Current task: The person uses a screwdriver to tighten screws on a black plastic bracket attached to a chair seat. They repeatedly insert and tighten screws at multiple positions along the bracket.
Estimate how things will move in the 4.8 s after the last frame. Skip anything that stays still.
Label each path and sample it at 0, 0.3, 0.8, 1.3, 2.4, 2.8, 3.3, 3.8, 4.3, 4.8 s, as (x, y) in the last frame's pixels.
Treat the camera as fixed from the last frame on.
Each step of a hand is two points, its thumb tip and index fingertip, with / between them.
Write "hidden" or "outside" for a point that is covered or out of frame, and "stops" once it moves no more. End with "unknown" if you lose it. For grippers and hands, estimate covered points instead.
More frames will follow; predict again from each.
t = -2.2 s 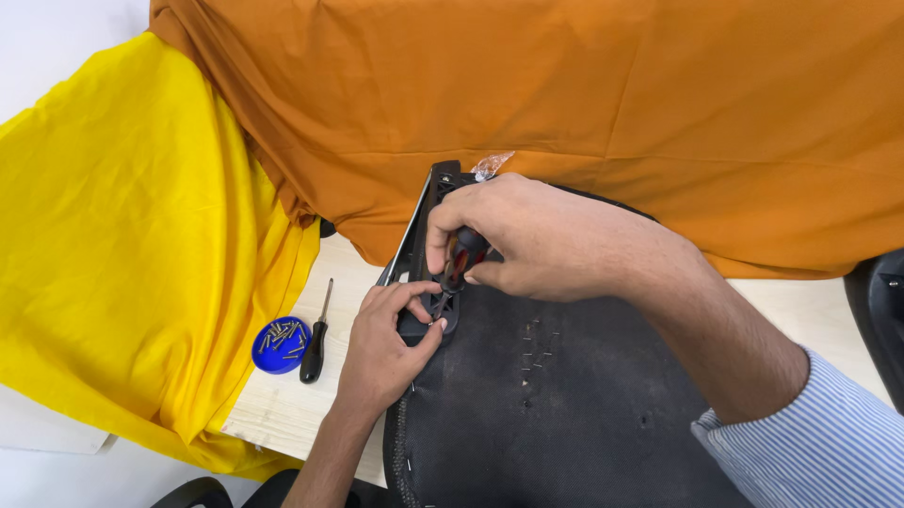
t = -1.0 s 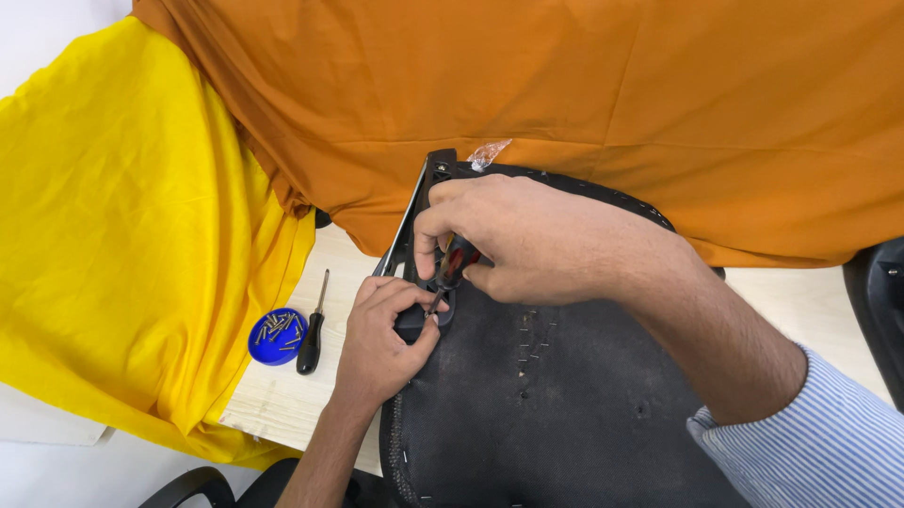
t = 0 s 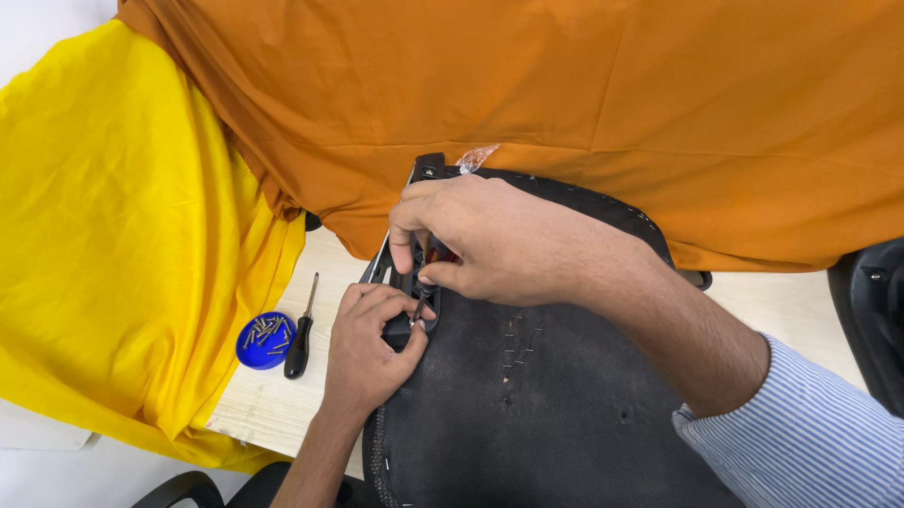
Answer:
red and black screwdriver: (428, 271) (444, 276) (435, 259) (438, 227) (453, 213) (450, 237) (448, 242) (447, 228) (475, 217) (466, 217)
left hand: (422, 326)/(423, 316) (426, 325)/(427, 308) (425, 321)/(430, 311) (434, 171)/(469, 176) (487, 198)/(480, 194) (457, 208)/(486, 208) (437, 203)/(480, 186) (476, 220)/(457, 210) (478, 216)/(486, 185) (484, 191)/(481, 158)
right hand: (437, 285)/(419, 268) (450, 291)/(421, 288) (431, 266)/(414, 240) (423, 236)/(431, 233) (423, 332)/(434, 320) (420, 333)/(429, 317) (422, 331)/(428, 316) (426, 328)/(433, 317) (430, 325)/(442, 316) (433, 313)/(447, 318)

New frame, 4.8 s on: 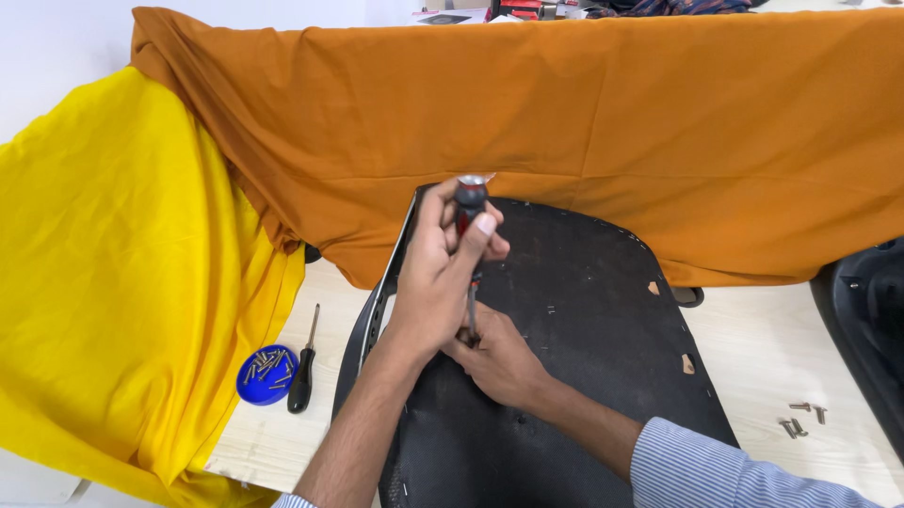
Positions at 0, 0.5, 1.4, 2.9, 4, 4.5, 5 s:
red and black screwdriver: (469, 240) (344, 313) (325, 359) (330, 352) (371, 288) (384, 291) (382, 297)
black screwdriver: (305, 360) (305, 360) (288, 349) (496, 347) (441, 367) (497, 359) (497, 354)
left hand: (486, 215)/(481, 184) (296, 325)/(285, 317) (312, 378)/(296, 362) (325, 371)/(302, 383) (355, 309)/(365, 320) (368, 316)/(362, 323) (363, 326)/(361, 298)
right hand: (437, 335)/(451, 340) (450, 307)/(433, 332) (443, 326)/(437, 337) (519, 348)/(510, 371) (458, 382)/(477, 403) (517, 361)/(527, 389) (524, 361)/(518, 336)

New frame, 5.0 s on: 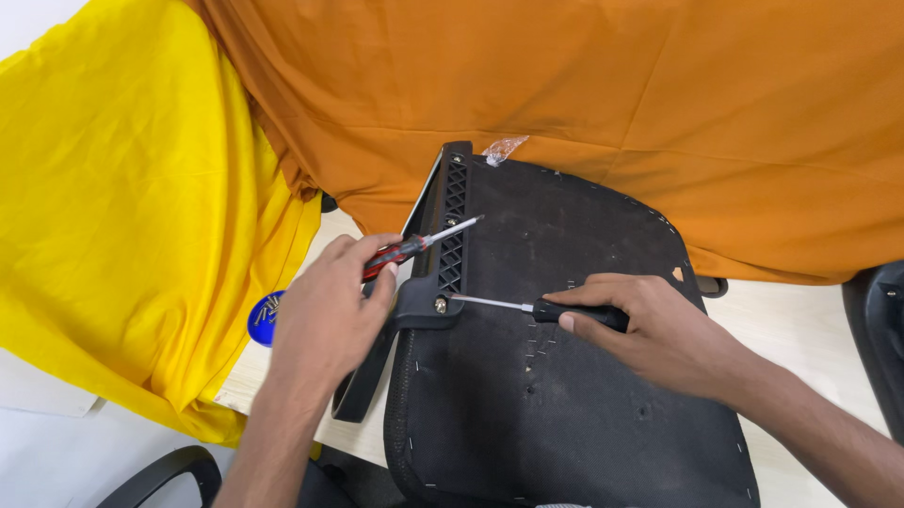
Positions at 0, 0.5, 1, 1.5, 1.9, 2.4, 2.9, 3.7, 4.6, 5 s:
red and black screwdriver: (412, 247) (400, 317) (412, 309) (407, 299) (413, 315) (403, 286) (388, 280) (405, 303) (413, 304) (412, 276)
black screwdriver: (544, 309) (541, 320) (516, 338) (534, 350) (525, 341) (501, 324) (532, 320) (527, 289) (477, 250) (502, 263)
left hand: (392, 274)/(392, 247) (378, 329)/(368, 328) (386, 336)/(381, 328) (387, 319)/(386, 347) (390, 338)/(385, 353) (391, 307)/(385, 323) (395, 298)/(364, 304) (399, 317)/(399, 305) (404, 310)/(406, 311) (415, 305)/(399, 284)
right hand: (555, 326)/(547, 302) (556, 333)/(549, 316) (545, 365)/(538, 351) (544, 362)/(549, 369) (540, 357)/(551, 359) (509, 333)/(510, 338) (538, 334)/(543, 317) (532, 308)/(532, 278) (493, 238)/(500, 234) (523, 257)/(539, 254)

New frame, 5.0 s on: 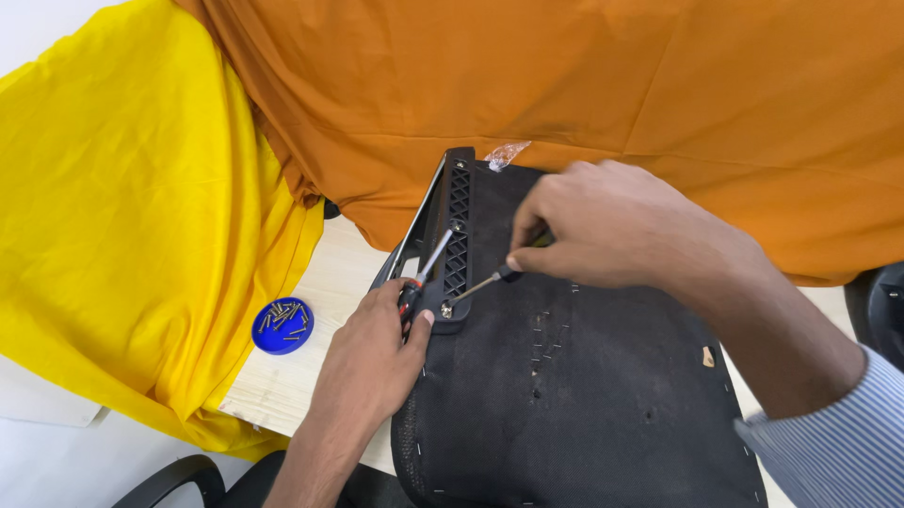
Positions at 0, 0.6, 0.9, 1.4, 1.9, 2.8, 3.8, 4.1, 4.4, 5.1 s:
red and black screwdriver: (418, 281) (524, 283) (580, 296) (592, 363) (542, 428) outside (588, 471) (628, 466) (667, 433) (514, 281)
black screwdriver: (508, 268) (548, 277) (604, 301) (624, 382) (577, 450) outside (624, 469) (664, 464) (701, 433) (634, 336)
left hand: (423, 310)/(406, 289) (552, 277)/(551, 298) (608, 300)/(603, 314) (621, 371)/(630, 385) (569, 438)/(574, 450) outside (619, 489)/(617, 475) (660, 483)/(656, 466) (706, 455)/(703, 441) (527, 295)/(503, 280)
right hand: (530, 263)/(546, 260) (567, 310)/(549, 298) (611, 336)/(607, 313) (666, 476)/(684, 439) outside outside (895, 404)/(824, 385) (834, 410)/(789, 410) (798, 440)/(739, 436) (666, 349)/(631, 361)

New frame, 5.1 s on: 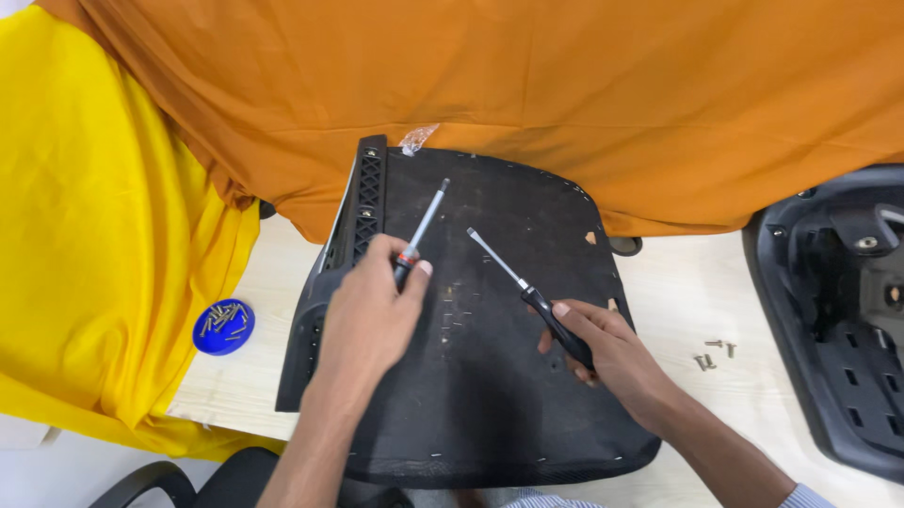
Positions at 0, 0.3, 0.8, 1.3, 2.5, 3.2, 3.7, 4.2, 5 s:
red and black screwdriver: (410, 255) (330, 248) (331, 251) (335, 261) (353, 263) (348, 251) (354, 258) (345, 256) (341, 254)
black screwdriver: (533, 296) (473, 303) (431, 300) (379, 232) (372, 238) (374, 231) (388, 239) (364, 227) (361, 230)
left hand: (421, 267)/(402, 257) (351, 274)/(341, 255) (350, 291)/(346, 274) (352, 298)/(346, 280) (368, 290)/(360, 271) (370, 290)/(359, 269) (367, 290)/(353, 262) (365, 302)/(357, 265) (363, 302)/(355, 278)
right hand: (556, 304)/(535, 320) (497, 309)/(489, 304) (446, 301)/(456, 314) (384, 217)/(397, 213) (375, 229)/(397, 222) (374, 220)/(390, 203) (388, 225)/(417, 214) (367, 234)/(368, 212) (358, 236)/(363, 219)

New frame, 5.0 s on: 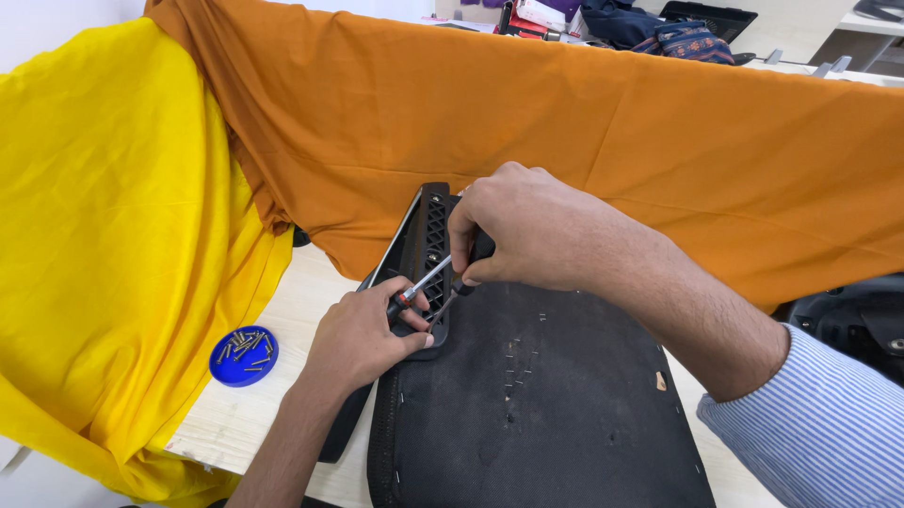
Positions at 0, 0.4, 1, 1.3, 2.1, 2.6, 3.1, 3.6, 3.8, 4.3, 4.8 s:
red and black screwdriver: (410, 294) (378, 284) (402, 299) (401, 286) (397, 288) (394, 283) (398, 284) (415, 310) (425, 303) (417, 308) (415, 307)
black screwdriver: (468, 277) (477, 288) (481, 287) (484, 274) (487, 275) (491, 267) (479, 262) (458, 279) (447, 256) (449, 273) (467, 258)
left hand: (427, 345)/(418, 319) (386, 308)/(391, 289) (424, 329)/(412, 304) (421, 318)/(409, 299) (416, 313)/(407, 302) (414, 310)/(404, 300) (419, 313)/(411, 302) (443, 334)/(422, 325) (441, 331)/(417, 324) (435, 328)/(421, 322) (433, 330)/(413, 329)
right hand: (465, 283)/(470, 267) (471, 271)/(479, 251) (487, 281)/(478, 257) (485, 263)/(486, 249) (489, 239)/(496, 234) (493, 238)/(503, 236) (487, 259)/(474, 253) (452, 272)/(435, 264) (448, 261)/(442, 262) (466, 251)/(484, 256) (477, 256)/(467, 257)

